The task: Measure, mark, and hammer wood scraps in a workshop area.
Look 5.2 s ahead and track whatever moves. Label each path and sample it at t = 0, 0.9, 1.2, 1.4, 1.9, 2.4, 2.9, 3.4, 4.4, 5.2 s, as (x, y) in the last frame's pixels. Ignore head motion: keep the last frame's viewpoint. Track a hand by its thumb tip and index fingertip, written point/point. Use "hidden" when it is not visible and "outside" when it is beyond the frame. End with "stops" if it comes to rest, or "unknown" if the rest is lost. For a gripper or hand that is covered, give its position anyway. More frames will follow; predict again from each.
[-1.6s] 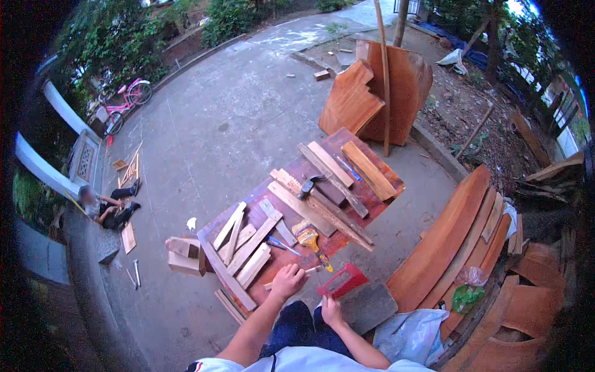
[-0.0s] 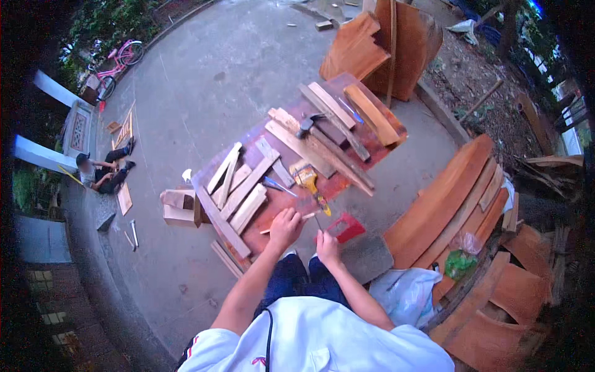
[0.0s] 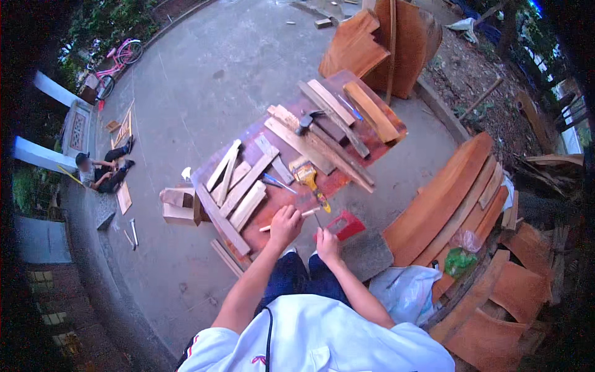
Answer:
left hand: (304, 221)/(300, 216) (302, 225)/(303, 215) (299, 228)/(304, 215) (298, 229)/(308, 212) (299, 230)/(308, 212) (301, 227)/(308, 212) (297, 229)/(299, 209) (293, 232)/(300, 214) (296, 230)/(307, 216) (299, 231)/(311, 216)

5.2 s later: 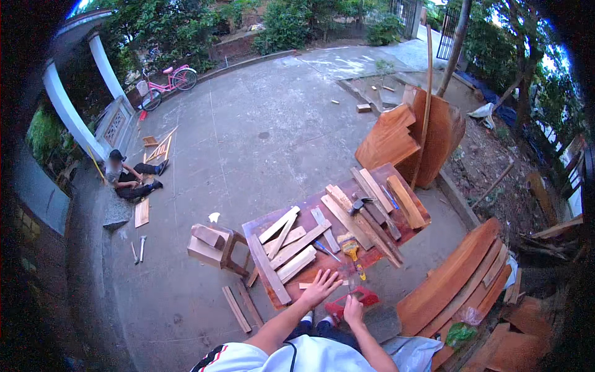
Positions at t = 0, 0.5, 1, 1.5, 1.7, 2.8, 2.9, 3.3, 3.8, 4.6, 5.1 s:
long metal blade with wrapped handle: (349, 283) (350, 285) (349, 284) (349, 278) (347, 280) (344, 293) (343, 290) (343, 294) (341, 291) (343, 295) (342, 303)
right hand: (348, 297)/(348, 300) (348, 299)/(347, 303) (348, 296)/(346, 301) (347, 291)/(346, 293) (344, 292)/(342, 296) (345, 303)/(344, 307) (342, 302)/(341, 304) (342, 304)/(341, 304) (338, 301)/(337, 304) (339, 307)/(338, 311) (341, 313)/(339, 317)

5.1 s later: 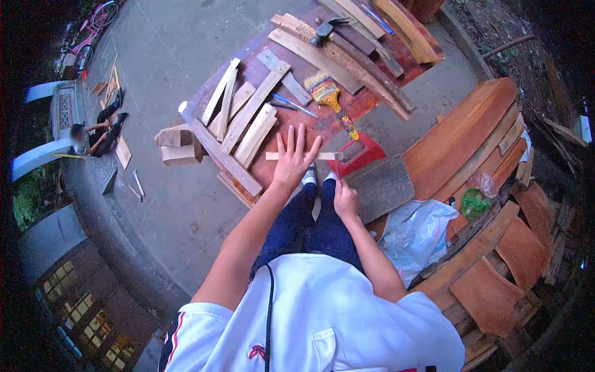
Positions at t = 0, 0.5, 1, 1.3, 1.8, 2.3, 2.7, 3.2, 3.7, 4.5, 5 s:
thin pale wooden strip: (301, 156) (299, 150) (300, 150) (300, 154) (303, 151) (304, 152) (305, 150) (293, 125) (252, 145) (266, 172) (278, 177)
long metal blade with wrapped handle: (337, 166) (336, 155) (336, 157) (335, 154) (336, 159) (343, 147) (361, 142) (367, 107) (289, 121) (294, 172) (301, 183)
left hand: (308, 155)/(320, 135) (305, 151)/(314, 129) (307, 151)/(317, 130) (309, 154)/(317, 133) (309, 151)/(317, 130) (308, 152)/(318, 131) (312, 153)/(317, 134) (298, 138)/(295, 123) (261, 158)/(257, 133) (275, 184)/(265, 177) (283, 179)/(278, 188)
right hand: (337, 180)/(336, 185) (336, 169)/(335, 173) (339, 174)/(337, 175) (334, 168)/(333, 171) (336, 175)/(336, 172) (341, 164)/(338, 165) (368, 160)/(365, 155) (371, 150)/(362, 148) (341, 173)/(334, 161) (329, 193)/(324, 182) (333, 204)/(328, 191)

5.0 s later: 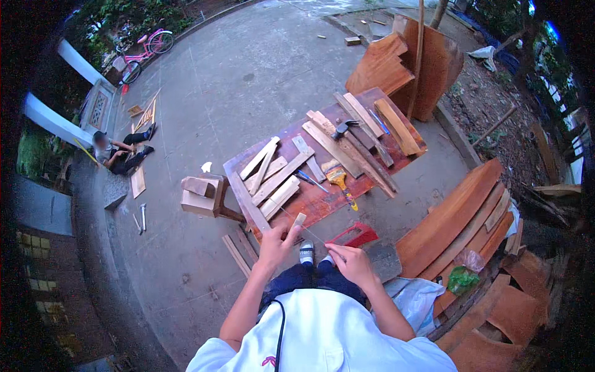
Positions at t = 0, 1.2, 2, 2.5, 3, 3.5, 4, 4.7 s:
thin pale wooden strip: (295, 229) (262, 219) (255, 197) (275, 191) (274, 193) (264, 189) (265, 198) (262, 201)
long metal blade with wrapped handle: (311, 233) (320, 182) (310, 180) stops
yellow paintbrush: (340, 182) (340, 182) (346, 183) (335, 188) (343, 197) (340, 192) (274, 189) (263, 199)
left hand: (298, 229)/(292, 238) (264, 222)/(260, 221) (251, 208)/(253, 195) (272, 201)/(276, 192) (257, 206)/(257, 195) (250, 204)/(249, 196) (261, 206)/(260, 197) (260, 210)/(253, 189)
right hand: (332, 255)/(329, 245) (332, 212)/(330, 211) (352, 203)/(360, 204) (341, 184)/(346, 186) (343, 193)/(346, 193) (338, 190)/(342, 188) (274, 189)/(271, 179) (266, 200)/(263, 193)

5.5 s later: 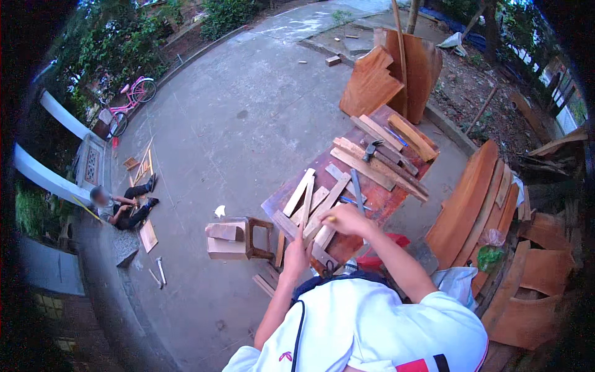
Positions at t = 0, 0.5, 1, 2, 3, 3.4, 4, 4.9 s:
thin pale wooden strip: (311, 235) (310, 231) (309, 226) (312, 236) (307, 248) (309, 249) (309, 247) (314, 239)
yellow paintbrush: (324, 220) (328, 212) (321, 222) (328, 215) (312, 242) (316, 223) (322, 222) (332, 193)
left hand: (311, 244)/(299, 223) (309, 244)/(298, 225) (309, 246)/(298, 228) (304, 245)/(307, 249) (297, 244)/(311, 253) (291, 245)/(312, 255) (292, 245)/(311, 255) (307, 252)/(308, 256)
right hand: (322, 227)/(320, 222) (321, 222)/(320, 218) (313, 237)/(312, 235) (317, 227)/(317, 225) (312, 247)/(309, 242) (313, 234)/(310, 231) (316, 234)/(315, 232) (322, 202)/(326, 199)

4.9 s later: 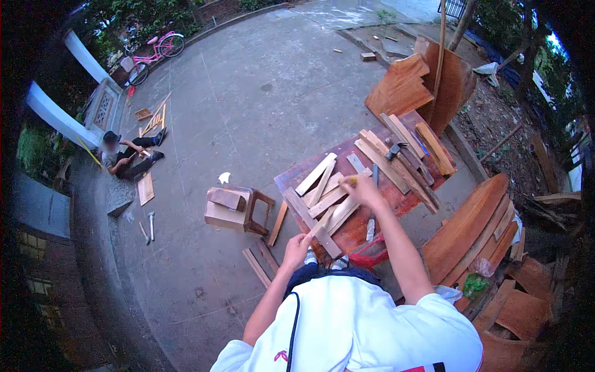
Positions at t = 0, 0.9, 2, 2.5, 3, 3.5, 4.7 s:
thin pale wooden strip: (321, 224) (317, 224) (338, 203) (332, 200) (327, 193) (322, 205) (322, 210)
yellow paintbrush: (349, 181) (357, 175) (360, 188) (359, 193) (364, 190) (361, 199) (339, 195)
left hand: (311, 236)/(310, 240) (309, 236)/(308, 238) (327, 220)/(326, 211) (318, 216)/(310, 208) (306, 202)/(304, 200) (301, 223)/(304, 225) (309, 223)/(313, 226)
right hand: (338, 189)/(341, 186) (353, 178)/(354, 175) (359, 191)/(356, 186) (358, 193)/(355, 188) (361, 193)/(358, 186) (355, 198)/(352, 191) (336, 200)/(333, 196)

